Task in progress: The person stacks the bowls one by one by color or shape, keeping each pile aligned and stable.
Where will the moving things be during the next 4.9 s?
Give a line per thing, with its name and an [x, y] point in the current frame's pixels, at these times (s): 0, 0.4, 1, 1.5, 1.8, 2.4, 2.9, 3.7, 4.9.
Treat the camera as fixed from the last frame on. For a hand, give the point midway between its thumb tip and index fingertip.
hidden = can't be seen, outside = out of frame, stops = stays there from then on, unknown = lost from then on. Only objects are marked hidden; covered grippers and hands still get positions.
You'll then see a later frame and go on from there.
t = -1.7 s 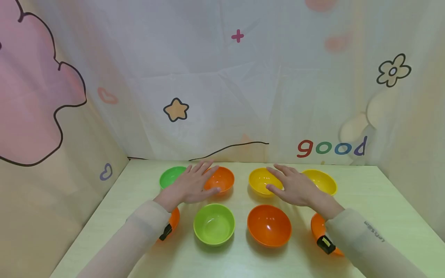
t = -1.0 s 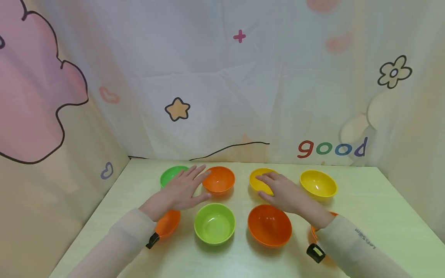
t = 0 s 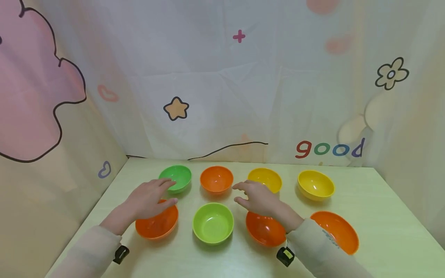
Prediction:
orange plastic bowl: [157, 221] [157, 221] [157, 221] [157, 221] [157, 221] [157, 219] [157, 219] [163, 214] [203, 210]
left hand: [181, 188] [170, 190] [160, 196] [158, 199] [158, 200] [158, 202] [158, 202] [164, 195] [203, 189]
right hand: [234, 191] [230, 193] [226, 197] [225, 199] [226, 199] [226, 202] stops

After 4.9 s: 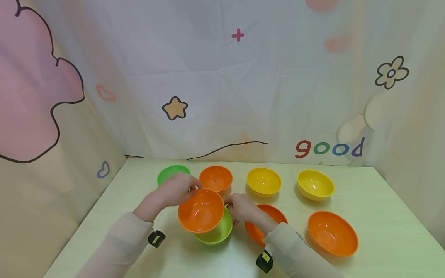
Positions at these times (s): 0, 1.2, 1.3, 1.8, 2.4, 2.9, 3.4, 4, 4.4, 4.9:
orange plastic bowl: [202, 211] [211, 220] stops
left hand: [202, 189] [210, 197] [210, 197] [210, 198] [209, 198] [210, 198] [210, 199] [205, 199] [200, 200] [200, 202]

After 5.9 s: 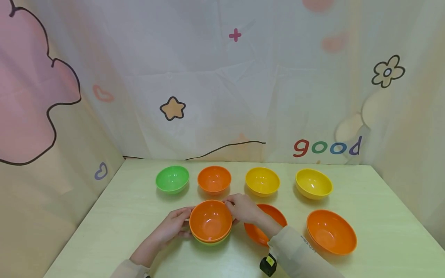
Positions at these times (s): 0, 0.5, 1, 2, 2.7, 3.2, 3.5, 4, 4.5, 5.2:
right hand: [223, 201] [224, 202] [224, 200] [247, 200] [264, 201] [270, 204] stops

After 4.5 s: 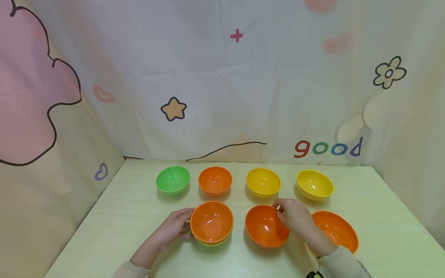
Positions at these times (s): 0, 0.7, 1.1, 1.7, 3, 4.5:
orange plastic bowl: [267, 226] [267, 227] [266, 226] [266, 222] [246, 204] [215, 214]
right hand: [273, 206] [272, 206] [272, 205] [271, 201] [253, 185] [226, 192]

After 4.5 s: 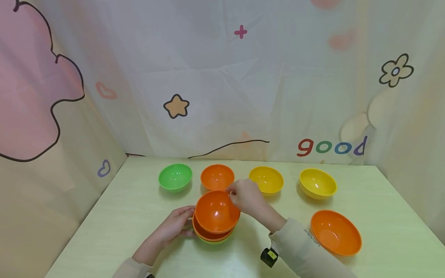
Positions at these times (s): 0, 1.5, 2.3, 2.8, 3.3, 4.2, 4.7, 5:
right hand: [229, 190] [225, 194] [225, 194] [225, 194] [226, 193] [250, 198] [270, 198] [282, 198]

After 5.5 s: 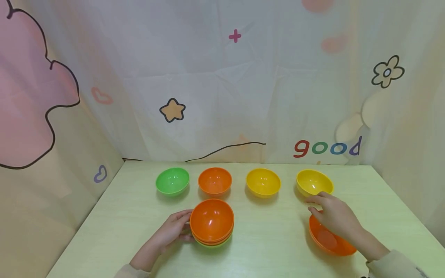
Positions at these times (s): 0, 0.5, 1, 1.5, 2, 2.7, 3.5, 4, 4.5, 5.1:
orange plastic bowl: [332, 236] [332, 236] [332, 236] [332, 236] [333, 234] [334, 233] [332, 232] [322, 229] [307, 226] [285, 225]
right hand: [302, 202] [319, 206] [329, 211] [333, 214] [333, 214] [334, 215] [333, 214] [323, 210] [308, 207] [287, 204]

